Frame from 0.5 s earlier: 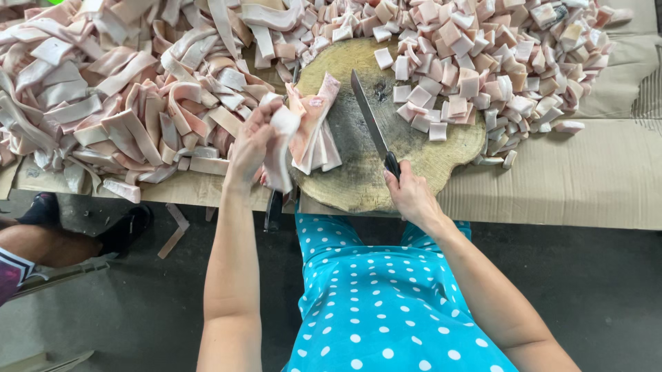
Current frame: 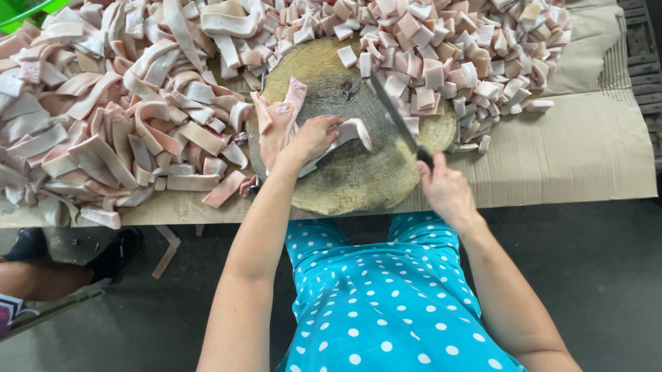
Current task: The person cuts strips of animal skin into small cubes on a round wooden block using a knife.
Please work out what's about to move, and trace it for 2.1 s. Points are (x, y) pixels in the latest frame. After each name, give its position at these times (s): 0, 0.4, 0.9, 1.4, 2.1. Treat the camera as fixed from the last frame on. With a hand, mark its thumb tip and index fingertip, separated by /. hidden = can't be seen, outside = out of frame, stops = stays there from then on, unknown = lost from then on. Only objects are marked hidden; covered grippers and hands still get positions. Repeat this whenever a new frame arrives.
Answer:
black-handled knife: (399, 120) (409, 114) (386, 140) (378, 132) (369, 106)
long pale strip of animal skin: (333, 139) (335, 135) (320, 147) stops
left hand: (338, 134)/(342, 121) (334, 135)/(333, 116) (360, 135)/(363, 120) (356, 133)/(361, 125) (356, 154)/(352, 115)
right hand: (417, 167)/(431, 165) (422, 162)/(436, 161) (408, 189)/(421, 189) (399, 179)/(411, 177) (388, 144)/(399, 143)

